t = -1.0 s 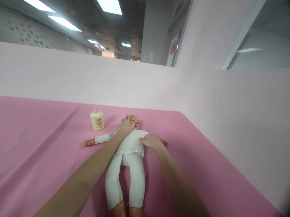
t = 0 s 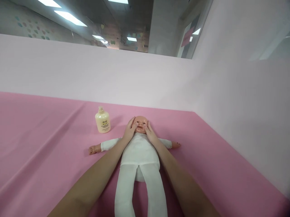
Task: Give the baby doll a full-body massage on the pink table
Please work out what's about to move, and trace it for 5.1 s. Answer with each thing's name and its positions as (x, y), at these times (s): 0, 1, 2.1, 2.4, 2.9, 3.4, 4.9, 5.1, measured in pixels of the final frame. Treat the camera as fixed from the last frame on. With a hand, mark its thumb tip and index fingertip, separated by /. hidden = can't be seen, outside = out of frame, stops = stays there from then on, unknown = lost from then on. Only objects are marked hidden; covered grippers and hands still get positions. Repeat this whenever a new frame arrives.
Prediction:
left hand: (136, 123)/(135, 117) (138, 123)/(142, 119) (137, 121)/(138, 116) (137, 121)/(136, 116) (137, 121)/(138, 116) (137, 121)/(139, 117) (135, 121)/(136, 116) (132, 120)/(135, 117)
right hand: (144, 124)/(148, 120) (143, 125)/(142, 118) (144, 124)/(144, 117) (144, 123)/(148, 119) (144, 124)/(146, 117) (144, 124)/(144, 117) (147, 123)/(147, 119) (148, 123)/(147, 119)

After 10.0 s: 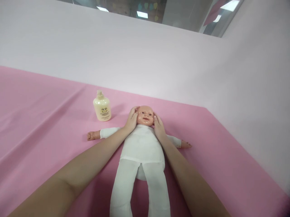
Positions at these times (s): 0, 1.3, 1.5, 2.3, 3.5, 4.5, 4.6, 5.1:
left hand: (137, 112)/(139, 107) (136, 112)/(140, 108) (140, 115)/(143, 108) (138, 111)/(143, 106) (146, 119)/(144, 107) (144, 116)/(144, 107) (144, 116)/(144, 107) (139, 111)/(143, 107)
right hand: (154, 115)/(152, 111) (152, 120)/(152, 111) (151, 122)/(151, 111) (149, 120)/(152, 110) (150, 124)/(152, 110) (146, 119)/(153, 110) (147, 118)/(153, 110) (154, 115)/(153, 111)

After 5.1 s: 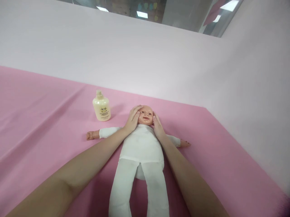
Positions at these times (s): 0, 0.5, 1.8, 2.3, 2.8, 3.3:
left hand: (139, 111)/(143, 107) (141, 113)/(143, 107) (139, 114)/(143, 107) (140, 117)/(144, 108) (148, 124)/(145, 108) (146, 119)/(145, 108)
right hand: (153, 115)/(152, 110) (150, 117)/(151, 110) (151, 117)/(152, 110) (151, 123)/(153, 110) (147, 123)/(154, 110) unknown

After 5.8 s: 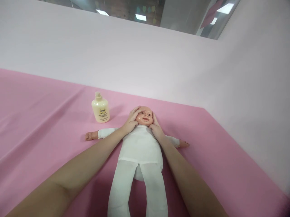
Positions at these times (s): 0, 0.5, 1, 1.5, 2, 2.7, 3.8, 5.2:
left hand: (136, 124)/(143, 110) (140, 123)/(143, 110) (135, 125)/(143, 110) (136, 124)/(143, 110) (137, 123)/(144, 110) (136, 123)/(144, 111) (139, 113)/(142, 107) (132, 107)/(135, 96)

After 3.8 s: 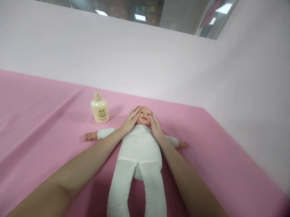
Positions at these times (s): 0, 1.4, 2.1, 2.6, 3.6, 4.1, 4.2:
baby doll in white outfit: (140, 153) (139, 150) (141, 162) stops
left hand: (138, 113)/(141, 107) (131, 107)/(134, 96) (145, 137)/(149, 126) (150, 149)/(150, 134) (149, 162)/(152, 169) (145, 153)/(153, 145) (148, 156)/(156, 152)
right hand: (150, 116)/(151, 111) (141, 133)/(139, 117) (116, 192)/(106, 186) (139, 193)/(126, 180) (143, 144)/(137, 135) (137, 170)/(129, 153) (137, 171)/(126, 162)

